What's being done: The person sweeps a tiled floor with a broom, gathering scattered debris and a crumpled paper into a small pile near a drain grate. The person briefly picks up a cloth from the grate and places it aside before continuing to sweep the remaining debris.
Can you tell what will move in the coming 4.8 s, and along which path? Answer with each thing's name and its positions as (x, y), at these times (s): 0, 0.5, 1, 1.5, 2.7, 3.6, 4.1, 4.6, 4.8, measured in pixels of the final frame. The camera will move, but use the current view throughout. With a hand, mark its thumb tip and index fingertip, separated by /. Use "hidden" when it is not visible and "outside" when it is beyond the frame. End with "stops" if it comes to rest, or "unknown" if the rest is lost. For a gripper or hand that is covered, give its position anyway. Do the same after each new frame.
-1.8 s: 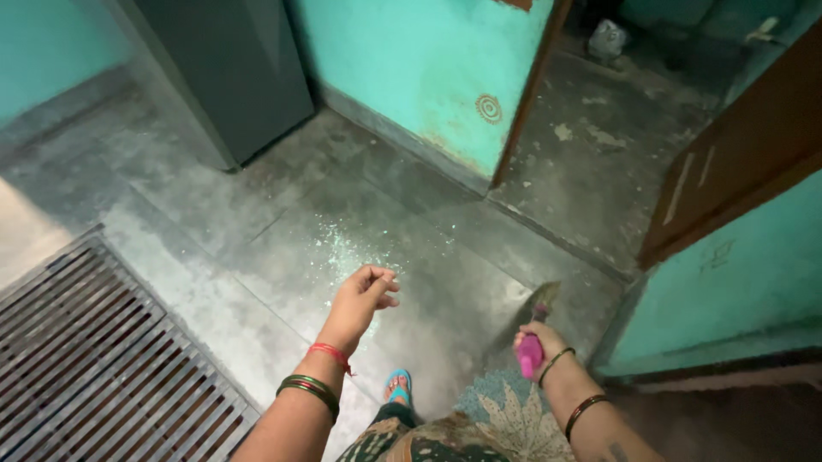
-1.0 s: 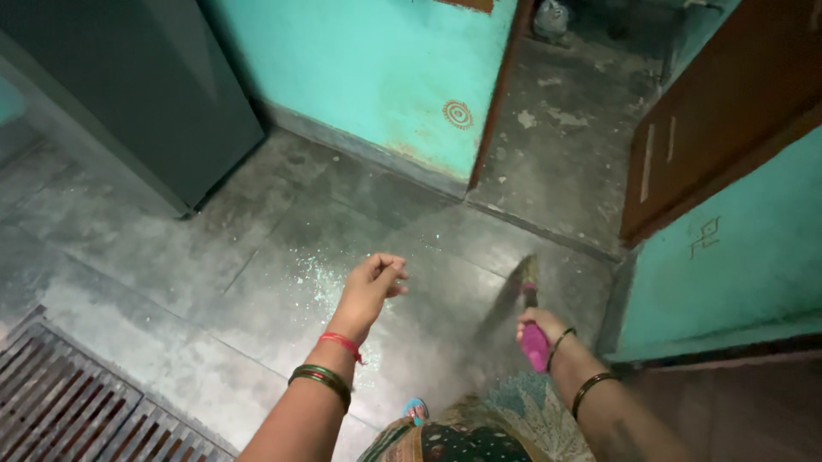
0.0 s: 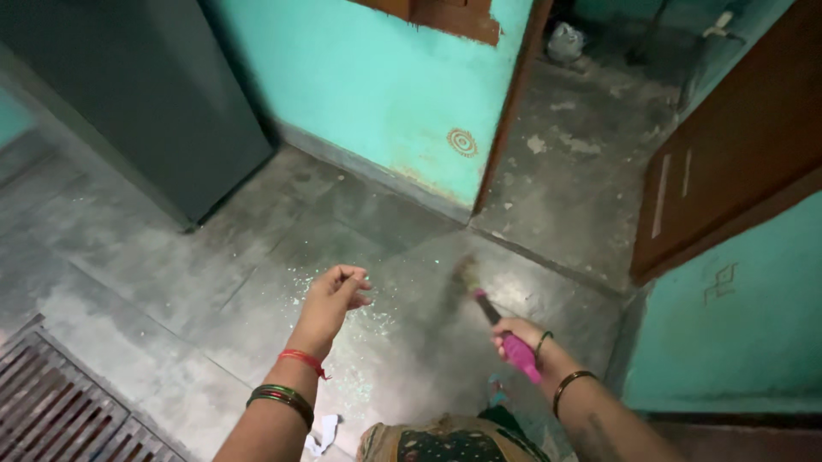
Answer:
grass broom with pink handle: (483, 300) (545, 285) (496, 243) (501, 259) (409, 308) (423, 316) (448, 363) (416, 351) (433, 383)
left hand: (360, 275)/(366, 275) (420, 243)/(425, 245) (430, 239)/(433, 240) (421, 261)/(424, 263) (350, 378)/(353, 371) (347, 402)/(350, 398) (366, 376)/(366, 373) (356, 391)/(356, 386) (352, 392)/(353, 389)
right hand: (497, 326)/(500, 331) (528, 286)/(535, 284) (525, 272)/(528, 278) (519, 292)/(523, 298) (508, 340)/(490, 321) (497, 297)/(494, 284) (510, 313)/(498, 302) (495, 308)/(484, 294) (495, 326)/(481, 312)

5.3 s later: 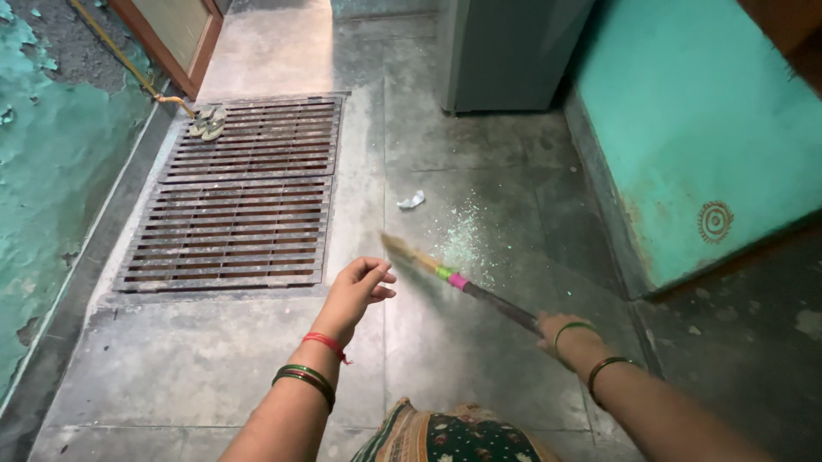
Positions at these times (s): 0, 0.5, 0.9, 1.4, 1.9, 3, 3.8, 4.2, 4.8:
grass broom with pink handle: (465, 285) (482, 299) (444, 312) (466, 282) (414, 328) (387, 264) (369, 256) (372, 256) (404, 283)
left hand: (384, 265)/(388, 269) (380, 256)/(385, 259) (377, 260)/(382, 262) (355, 264)/(362, 265) (343, 257)/(349, 259) (299, 260)/(306, 263) (293, 256)/(301, 258) (293, 267)/(301, 268) (336, 255)/(342, 259)
right hand: (540, 343)/(547, 325) (559, 335)/(553, 318) (533, 340)/(532, 318) (534, 332)/(536, 320) (499, 336)/(496, 321) (455, 302)/(456, 292) (395, 301)/(401, 305) (405, 298)/(409, 289) (465, 331)/(461, 311)

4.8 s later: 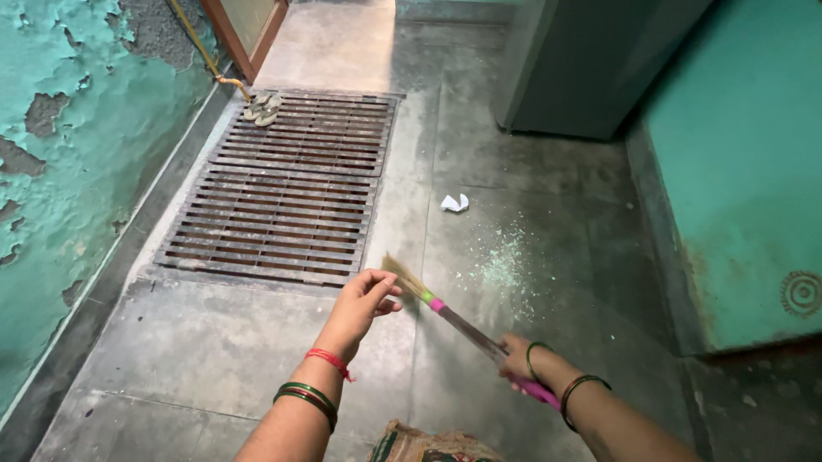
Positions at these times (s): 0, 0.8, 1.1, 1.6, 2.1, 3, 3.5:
grass broom with pink handle: (443, 309) (529, 332) (534, 344) (578, 365) (618, 385) (496, 376) (461, 386)
left hand: (389, 280)/(394, 283) (450, 302)/(454, 303) (478, 305)/(482, 305) (515, 314)/(517, 317) (554, 303)/(552, 309) (447, 261)/(452, 268) (440, 263)/(447, 269)
right hand: (503, 371)/(499, 348) (589, 408)/(585, 386) (642, 432)/(622, 393) outside/(683, 422) outside outside outside

